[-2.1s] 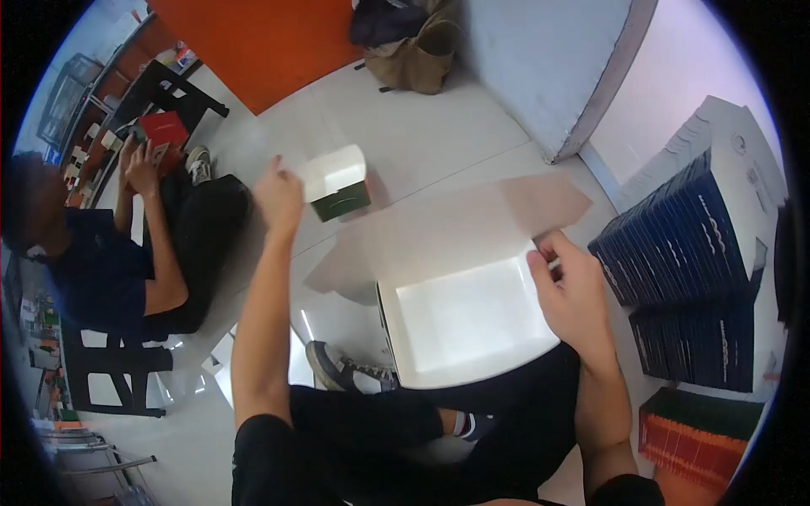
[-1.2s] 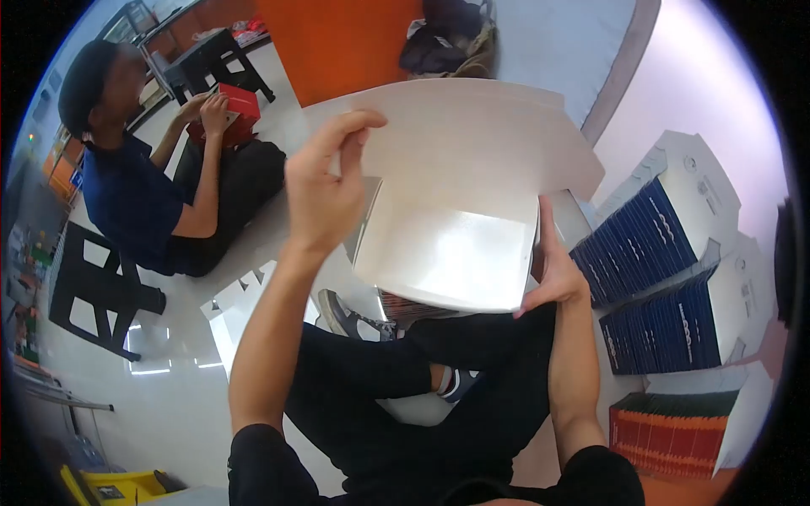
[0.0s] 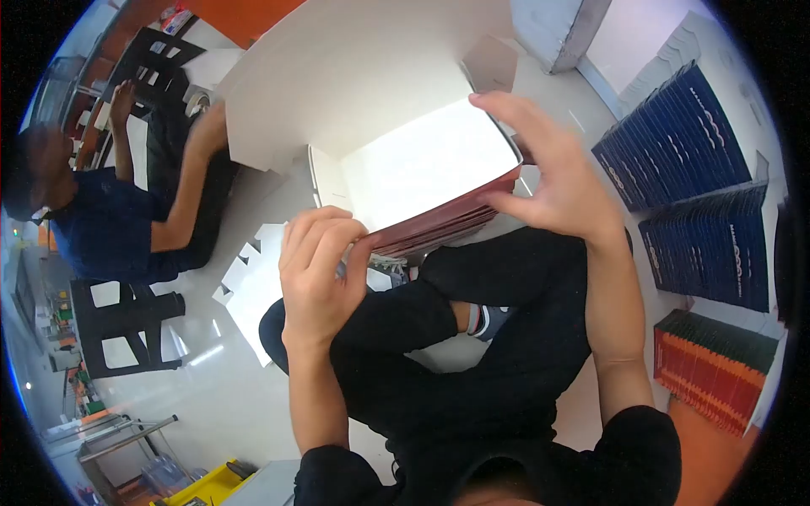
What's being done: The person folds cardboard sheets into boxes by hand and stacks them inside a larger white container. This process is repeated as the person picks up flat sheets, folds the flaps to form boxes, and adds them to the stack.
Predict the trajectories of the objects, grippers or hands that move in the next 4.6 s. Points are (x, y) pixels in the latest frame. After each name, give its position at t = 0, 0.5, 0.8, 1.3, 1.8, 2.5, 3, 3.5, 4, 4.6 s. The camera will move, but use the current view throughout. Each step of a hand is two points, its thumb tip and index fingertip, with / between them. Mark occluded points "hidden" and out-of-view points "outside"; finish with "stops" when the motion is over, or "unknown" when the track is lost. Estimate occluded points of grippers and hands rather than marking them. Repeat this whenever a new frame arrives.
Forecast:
stack of nested red and green boxes: (428, 225) (428, 225) (428, 225) (428, 225) (405, 197) (392, 222) (395, 230) (409, 229) (406, 223) (399, 219)
folded red and green box: (411, 171) (418, 148) (405, 149) (407, 149) (414, 158) (421, 164) (415, 175) (411, 185) (401, 186) (392, 190)
left hand: (364, 233)/(360, 230) (483, 168)/(525, 120) (462, 181)/(504, 138) (456, 194)/(500, 155) (480, 211)/(497, 202) (445, 104)/(472, 99) (432, 119)/(457, 113) (445, 132)/(463, 126) (342, 153)/(342, 128) (304, 180)/(294, 157)
right hand: (493, 184)/(476, 93) (528, 158)/(494, 91) (505, 145)/(489, 96) (505, 157)/(499, 139) (504, 165)/(498, 145) (494, 151)/(489, 137) (479, 132)/(487, 137) (479, 125)/(478, 131) (466, 141)/(473, 112) (469, 141)/(474, 131)

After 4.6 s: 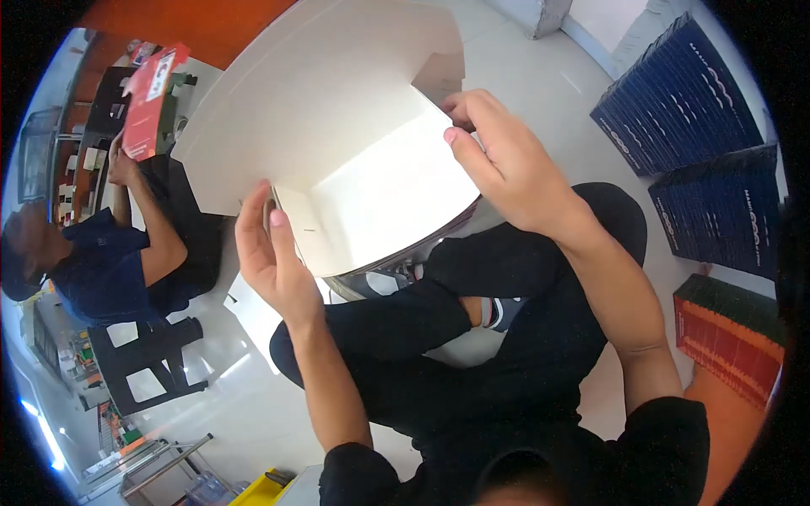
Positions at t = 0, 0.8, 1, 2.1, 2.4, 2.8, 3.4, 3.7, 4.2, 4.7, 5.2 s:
stack of nested red and green boxes: (392, 221) (495, 154) (499, 149) (429, 215) (426, 217) (426, 217) (426, 217) (431, 211) (428, 206) stops
folded red and green box: (377, 196) (489, 113) (496, 112) hidden hidden hidden hidden hidden hidden hidden hidden
folded red and green box: hidden (342, 135) (342, 135) (336, 130) (369, 138) (382, 162) (427, 155) (468, 126) (453, 125) (452, 139) (445, 134)
left hand: (279, 208)/(265, 183) (380, 134)/(365, 104) (363, 153)/(351, 138) (324, 294)/(315, 295) (327, 249)/(318, 249) (342, 260)/(333, 265) (413, 71)/(435, 62) (426, 86)/(452, 73) (419, 82)/(444, 70) (421, 96)/(437, 77) (444, 193)/(451, 127)
right hand: (449, 135)/(454, 121) (569, 57)/(570, 71) (567, 58)/(568, 70) (466, 99)/(461, 85) (481, 121)/(466, 66) (497, 134)/(455, 62) (494, 134)/(466, 86) (488, 110)/(476, 90) (453, 82)/(460, 77) (451, 95)/(457, 93) (460, 107)/(454, 98)

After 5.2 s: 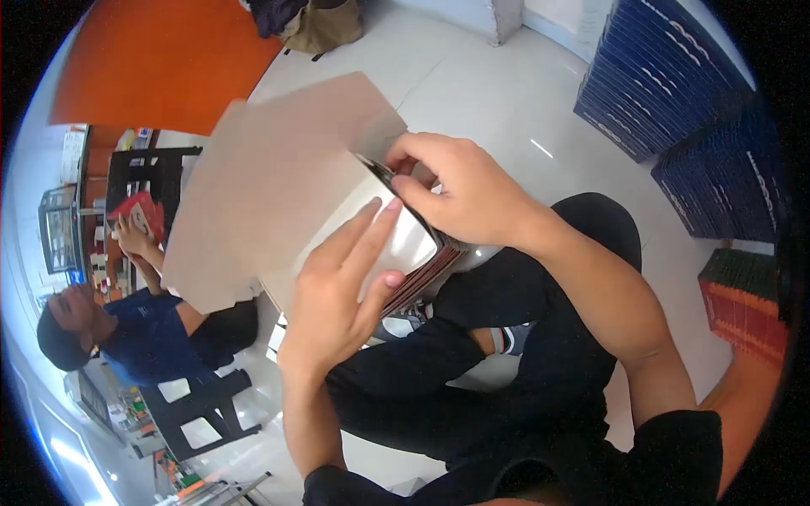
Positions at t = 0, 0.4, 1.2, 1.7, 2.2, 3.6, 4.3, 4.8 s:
stack of nested red and green boxes: (399, 272) (373, 285) (376, 279) (384, 275) (411, 211) (450, 137) stops
folded red and green box: (367, 234) (325, 280) (322, 280) (334, 277) (371, 192) (443, 81) stops
left hand: (397, 268)/(391, 205) (260, 288)/(249, 276) (272, 288)/(263, 271) (297, 295)/(274, 273) (255, 260)/(267, 208) (370, 366)/(361, 362) (371, 350)/(363, 348) (366, 339)/(358, 339)
right hand: (399, 180)/(398, 167) (361, 172)/(368, 153) (367, 160)/(367, 149) (364, 164)/(366, 145) (441, 91)/(450, 69) (354, 229)/(333, 230) (410, 318)/(418, 307) (409, 319)/(420, 307)

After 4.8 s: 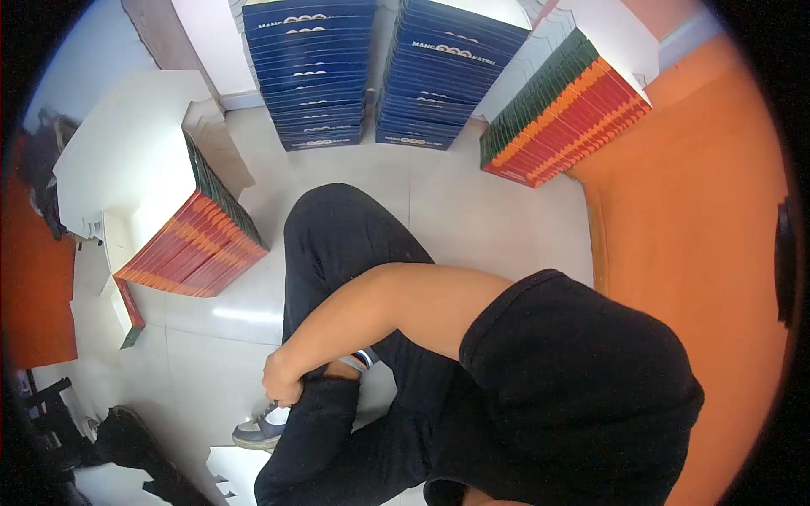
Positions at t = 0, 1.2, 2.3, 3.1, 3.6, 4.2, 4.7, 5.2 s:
red and green cardboard box blank: hidden outside (283, 483) (263, 497) (245, 496) outside outside outside
left hand: (282, 447)/(279, 453) outside outside outside (324, 492)/outside (224, 495)/(213, 497) outside (289, 500)/(255, 505)
right hand: (284, 403)/(288, 389) (272, 412)/(263, 396) (226, 418)/(203, 412) (301, 476)/(287, 474) (275, 489)/(305, 469) (297, 452)/(269, 478) (296, 465)/(274, 490) (298, 469)/(278, 484)

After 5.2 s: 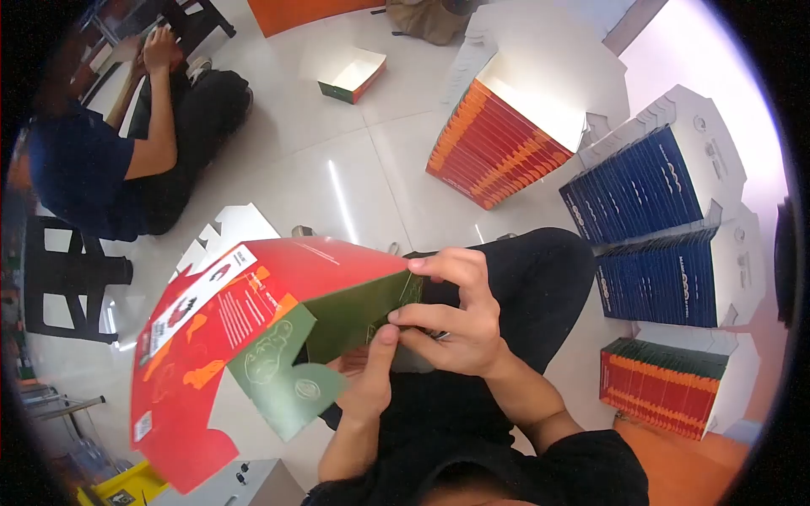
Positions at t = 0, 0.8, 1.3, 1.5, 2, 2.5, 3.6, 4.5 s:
red and green cardboard box blank: (285, 316) (293, 319) (306, 321) (309, 304) (409, 217) (409, 256) (432, 281) (450, 283)
left hand: (383, 327)/(352, 290) (334, 310)/(307, 287) (322, 327)/(308, 288) (326, 345)/(310, 283) (401, 307)/(353, 265) (338, 328)/(346, 271) (354, 326)/(352, 304) (415, 309)/(389, 264)
right hand: (399, 321)/(395, 308) (337, 330)/(326, 339) (359, 320)/(349, 303) (364, 336)/(349, 300) (486, 237)/(504, 208) (425, 289)/(427, 285) (400, 305)/(388, 277) (477, 298)/(491, 257)

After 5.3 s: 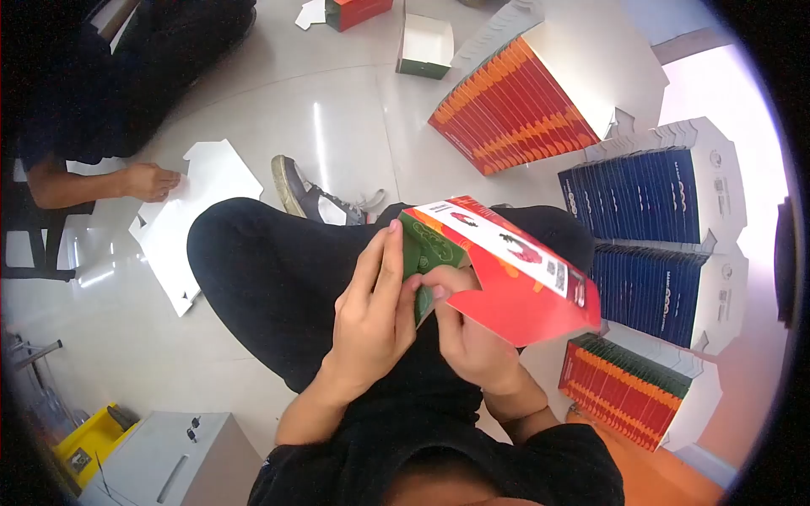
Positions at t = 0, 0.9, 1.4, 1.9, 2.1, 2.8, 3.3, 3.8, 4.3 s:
red and green cardboard box blank: (475, 259) (386, 222) (356, 192) (381, 93) stops
flat white cardboard box blank: hidden (187, 203) (187, 203) (187, 203) (187, 203) (185, 187) (297, 228) (343, 272) (265, 208)
left hand: (411, 272)/(398, 218) (286, 239)/(284, 204) (249, 201)/(252, 172) (201, 226)/(190, 209) (219, 252)/(215, 239) (164, 219)/(165, 218) (281, 334)/(283, 327) (182, 244)/(141, 200) (198, 281)/(187, 282)
right hand: (437, 285)/(427, 273) (429, 339)/(428, 290) (422, 269)/(408, 255) (387, 221)/(381, 201) (382, 237)/(376, 218) (380, 243)/(373, 223) (484, 187)/(411, 176) (441, 223)/(419, 180) (367, 263)/(382, 224)

